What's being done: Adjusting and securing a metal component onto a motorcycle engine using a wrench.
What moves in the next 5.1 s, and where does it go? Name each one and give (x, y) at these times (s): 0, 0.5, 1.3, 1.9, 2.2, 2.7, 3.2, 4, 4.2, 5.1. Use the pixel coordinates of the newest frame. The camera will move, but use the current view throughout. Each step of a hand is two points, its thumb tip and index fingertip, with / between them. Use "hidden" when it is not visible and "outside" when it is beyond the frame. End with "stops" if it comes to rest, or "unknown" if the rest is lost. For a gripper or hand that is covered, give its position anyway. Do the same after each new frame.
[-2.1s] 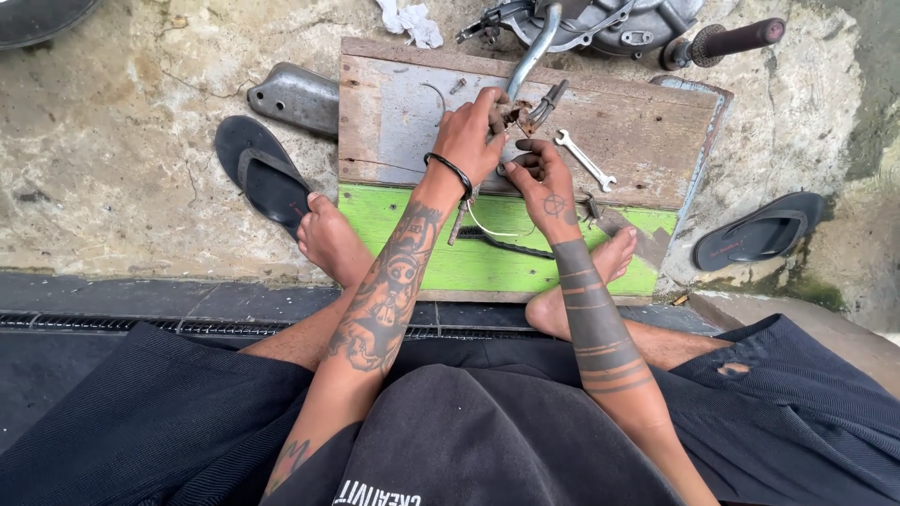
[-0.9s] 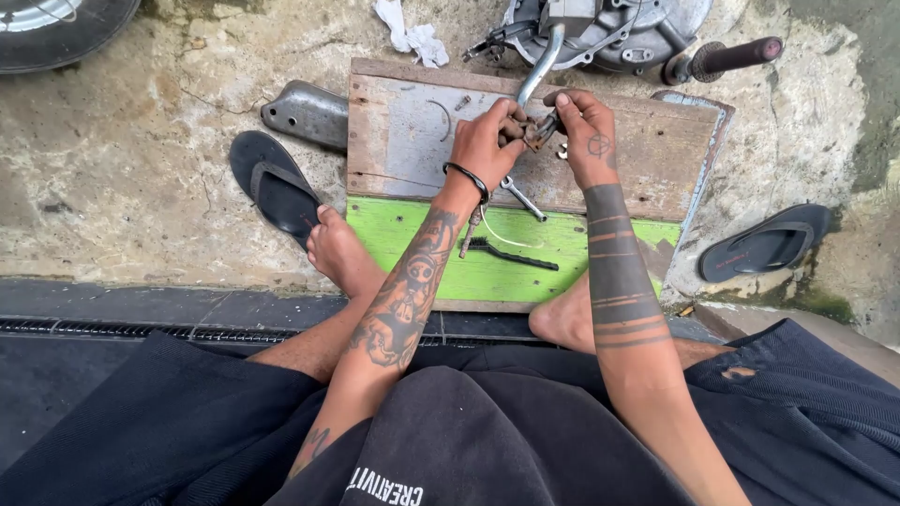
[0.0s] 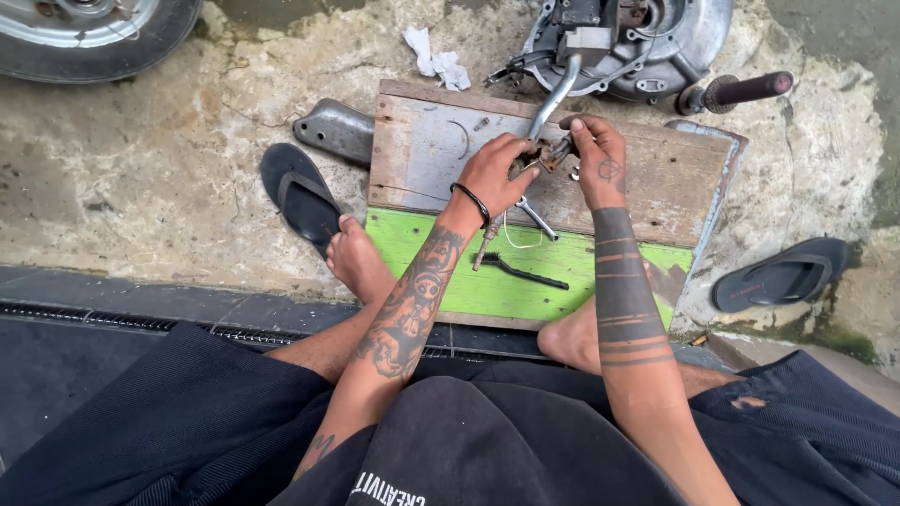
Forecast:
thin white cable: (515, 245) (521, 239) (532, 244) (525, 237) (529, 227) (556, 208) (562, 186) (603, 106) (621, 98) (574, 299)
left hand: (535, 174)/(536, 159) (539, 161)/(542, 161) (542, 170)/(539, 170) (541, 168)/(540, 162) (535, 172)/(534, 174) (543, 173)/(539, 156) (561, 169)/(548, 152) (561, 170)/(552, 150) (565, 173)/(555, 151) (518, 180)/(519, 152)
right hand: (579, 122)/(566, 125) (584, 121)/(571, 126) (581, 124)/(568, 127) (581, 123)/(582, 122) (579, 123)/(581, 123) (584, 126)/(580, 122) (598, 115)/(590, 115) (635, 75)/(632, 78) (694, 49)/(680, 64) (549, 258)/(546, 251)

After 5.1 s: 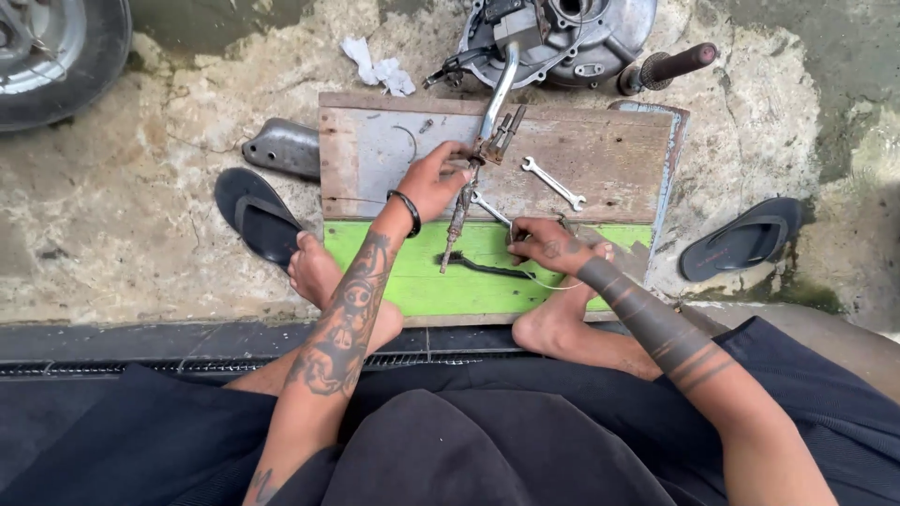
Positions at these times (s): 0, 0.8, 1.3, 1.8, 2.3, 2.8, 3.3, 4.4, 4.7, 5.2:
bent metal rod with rusty bracket: (481, 152) (482, 155) (485, 147) (491, 132) (494, 125) (482, 95) (481, 147) (480, 158) stops
thin white cable: (541, 284) (520, 275) (528, 272) (521, 273) (521, 273) (521, 273) (575, 240) (481, 246) stops
small dark metal sleeve: (519, 114) (521, 114) (522, 107) (519, 107) (517, 98) (554, 125) (527, 203) stops
left hand: (469, 172)/(467, 144) (406, 154)/(404, 133) (495, 153)/(484, 122) (509, 138)/(497, 128) (502, 127)/(506, 129) (466, 119)/(459, 113) (460, 162)/(463, 151) (476, 171)/(474, 165) (474, 168)/(473, 160) (473, 164)/(475, 157)
right hand: (513, 246)/(510, 240) (555, 214)/(557, 210) (566, 233)/(572, 222) (532, 98)/(526, 87) (520, 95)/(516, 97) (555, 167)/(554, 154) (504, 240)/(515, 234) (478, 189)/(481, 186) (479, 191)/(481, 182) (483, 198)/(487, 191)

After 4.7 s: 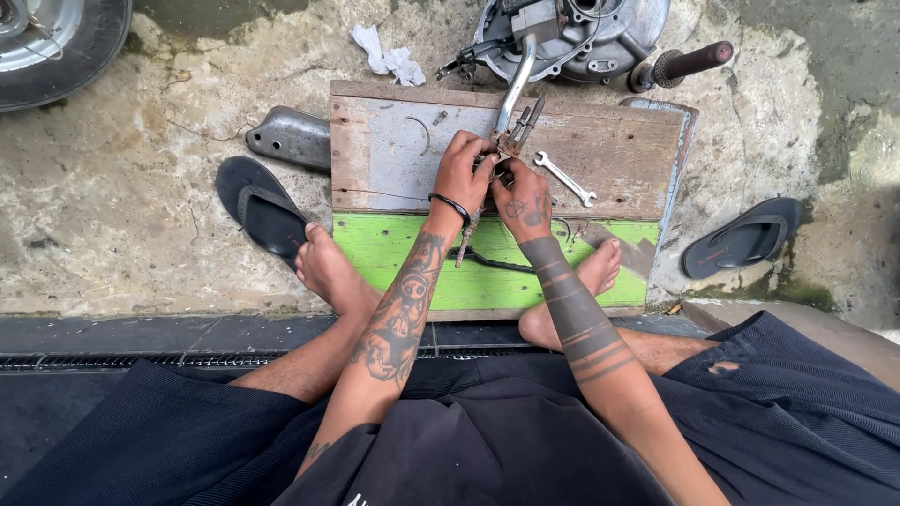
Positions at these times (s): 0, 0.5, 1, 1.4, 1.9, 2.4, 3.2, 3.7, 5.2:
thin white cable: (502, 233) (501, 231) (500, 232) (505, 208) (504, 192) (525, 179) (557, 159) (524, 176) (598, 235)
left hand: (494, 155)/(494, 148) (494, 152)/(496, 144) (501, 156)/(495, 149) (501, 154)/(495, 149) (497, 150)/(496, 145) (512, 140)/(505, 119) (516, 138)/(515, 129) (514, 146)/(511, 134) (500, 160)/(496, 125)
right hand: (497, 180)/(499, 170) (501, 187)/(505, 179) (500, 169)/(499, 167) (498, 162)/(501, 160) (497, 157)/(500, 164) (501, 153)/(501, 156) (500, 153)/(502, 156) (547, 126)/(550, 115) (597, 216)/(595, 211)

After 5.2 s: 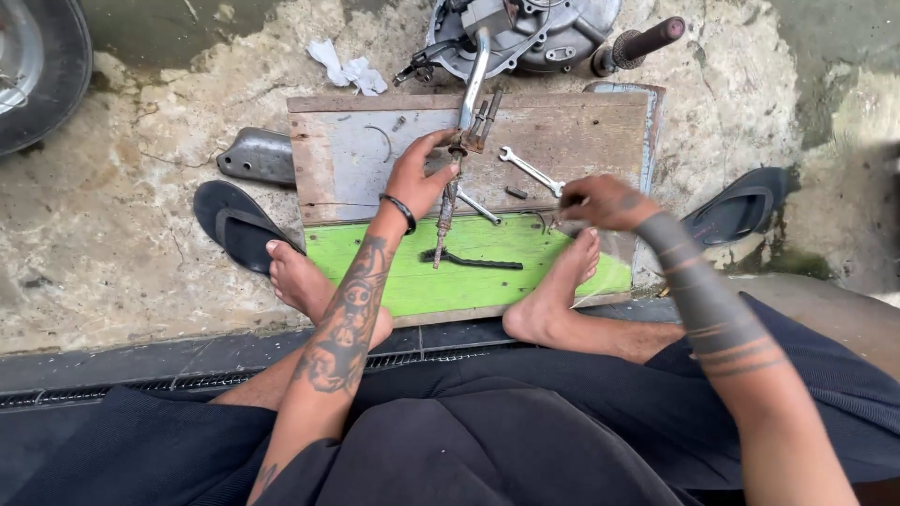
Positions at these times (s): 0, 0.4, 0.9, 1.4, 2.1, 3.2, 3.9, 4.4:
bent metal rod with rusty bracket: (463, 143) (461, 141) (431, 134) (438, 124) (444, 113) (446, 106) (450, 108) (444, 118)
thin white cable: (565, 225) (580, 216) (599, 205) stops
small dark metal sleeve: (516, 193) (516, 188) (519, 177) (478, 87) (470, 92) hidden hidden hidden
left hand: (457, 161)/(450, 127) (460, 196)/(440, 178) (416, 185)/(402, 167) (448, 138)/(427, 107) (450, 114)/(451, 112) (449, 113)/(448, 112) (449, 116)/(447, 111) (442, 119)/(441, 109)
right hand: (564, 206)/(562, 201) (519, 192)/(525, 177) (517, 190)/(518, 180) (486, 83)/(485, 75) (470, 86)/(470, 78) (466, 73)/(471, 90) (459, 62)/(459, 76) (468, 76)/(466, 91)

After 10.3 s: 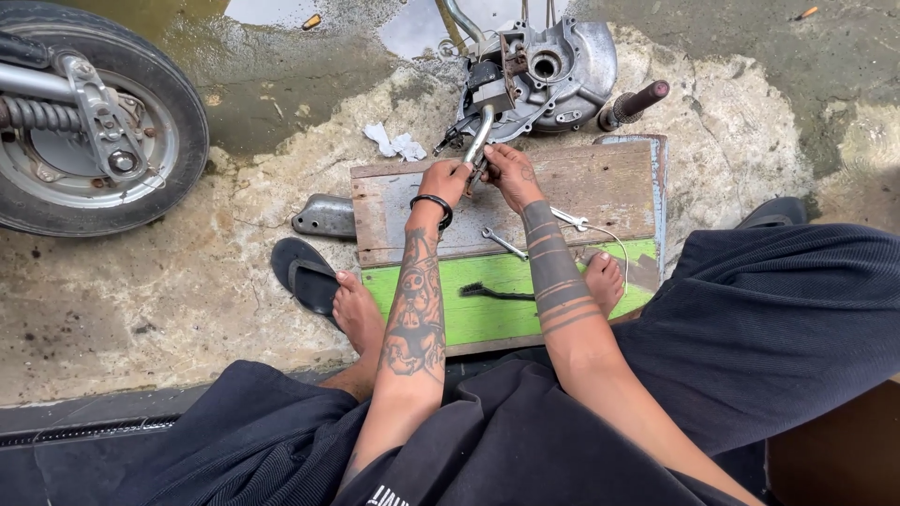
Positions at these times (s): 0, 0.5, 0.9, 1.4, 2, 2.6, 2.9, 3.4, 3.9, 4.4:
left hand: (470, 166)/(469, 180) (473, 167)/(466, 174) (468, 156)/(462, 162) (472, 164)/(468, 171) (470, 157)/(469, 177) (476, 165)/(465, 165) (470, 163)/(469, 174) (473, 163)/(469, 167) (477, 167)/(471, 171) (475, 166)/(476, 172)
right hand: (486, 147)/(483, 152) (485, 148)/(482, 153) (486, 147)/(482, 152) (487, 147)/(484, 151) (488, 146)/(483, 151) (487, 147)/(483, 151) (487, 148)/(483, 152) (487, 148)/(482, 152) (489, 148)/(485, 152) (515, 156)/(502, 148)

